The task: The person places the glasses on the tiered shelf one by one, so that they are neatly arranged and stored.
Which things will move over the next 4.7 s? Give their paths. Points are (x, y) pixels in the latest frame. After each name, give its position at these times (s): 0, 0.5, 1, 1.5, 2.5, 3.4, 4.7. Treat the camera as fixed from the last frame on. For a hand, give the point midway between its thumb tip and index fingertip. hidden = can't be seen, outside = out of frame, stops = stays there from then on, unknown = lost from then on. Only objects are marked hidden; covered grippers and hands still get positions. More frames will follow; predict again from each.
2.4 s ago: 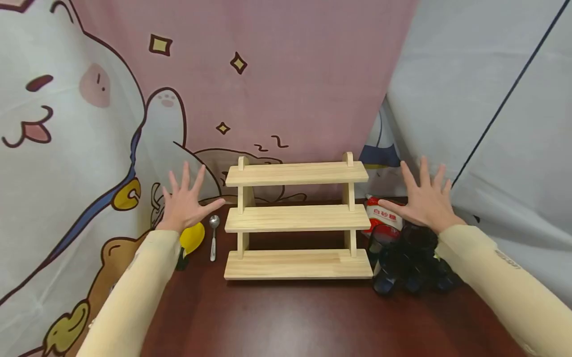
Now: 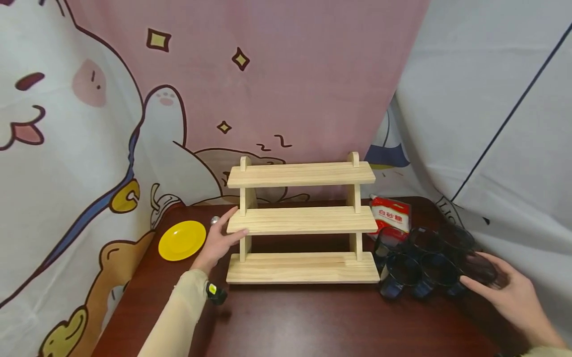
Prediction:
dark translucent glass: (472, 276) (491, 274) (503, 244) (415, 212) (305, 174) (283, 158) (277, 154)
right hand: (476, 265) (509, 255) (523, 221) (426, 197) (308, 156) (286, 141) (289, 141)

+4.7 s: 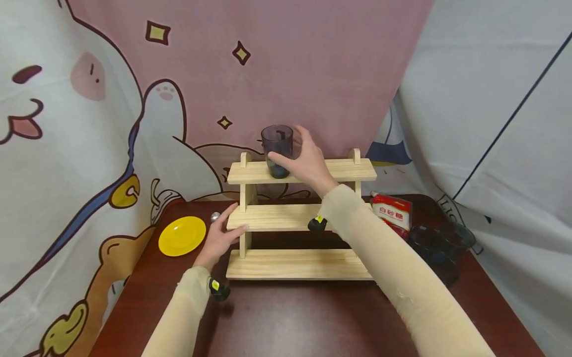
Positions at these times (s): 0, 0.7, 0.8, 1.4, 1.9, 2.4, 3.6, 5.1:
dark translucent glass: (444, 273) (444, 273) (444, 273) (444, 273) (444, 273) (444, 273) (435, 273) (441, 229)
right hand: (289, 137) (321, 163) (328, 167) (385, 189) (444, 220) (458, 259) (444, 268) (456, 213)

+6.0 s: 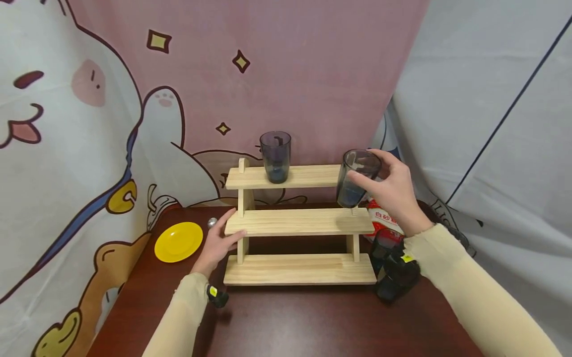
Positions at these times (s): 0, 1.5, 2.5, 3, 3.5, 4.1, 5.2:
dark translucent glass: (357, 178) (319, 155) stops
right hand: (363, 161) (324, 138) (325, 137) (334, 139) (361, 155) (390, 197) (403, 263)

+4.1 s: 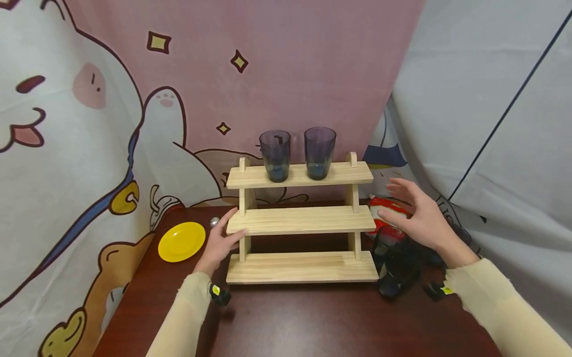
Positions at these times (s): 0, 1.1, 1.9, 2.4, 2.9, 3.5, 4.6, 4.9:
dark translucent glass: (398, 276) (398, 276) (398, 274) (398, 274) (397, 276) (402, 278) (372, 245) (353, 231)
right hand: (391, 195) (405, 261) (406, 269) (403, 267) (404, 268) (407, 267) (377, 231) (358, 219)

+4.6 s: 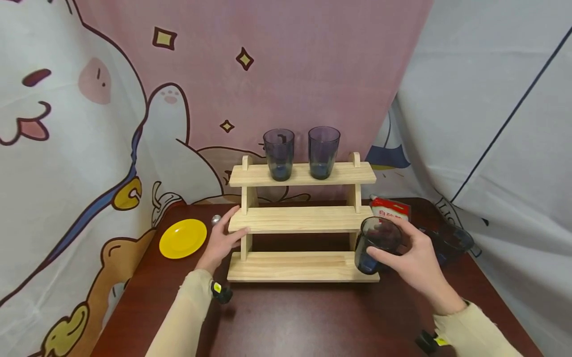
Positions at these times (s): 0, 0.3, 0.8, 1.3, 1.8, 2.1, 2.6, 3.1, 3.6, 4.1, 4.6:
dark translucent glass: (376, 245) (357, 231) (329, 215) (306, 205) (290, 204) (287, 203) (283, 202) stops
right hand: (380, 231) (361, 219) (331, 203) (308, 192) (291, 191) (288, 190) (286, 188) (283, 190) (283, 190) (296, 195) (326, 212)

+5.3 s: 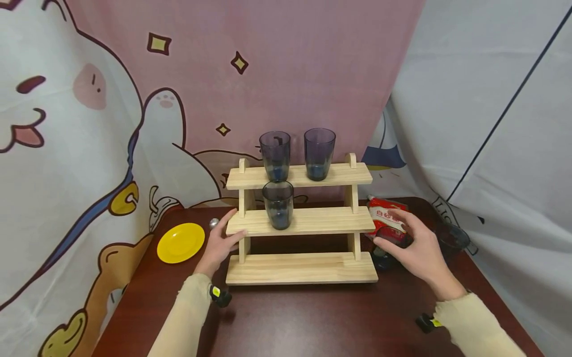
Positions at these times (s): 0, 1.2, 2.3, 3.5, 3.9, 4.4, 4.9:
dark translucent glass: (452, 242) (452, 242) (447, 245) (471, 242) (477, 234) (442, 220) (396, 211)
right hand: (389, 225) (468, 230) (457, 234) (489, 229) (489, 219) (455, 204) (405, 193)

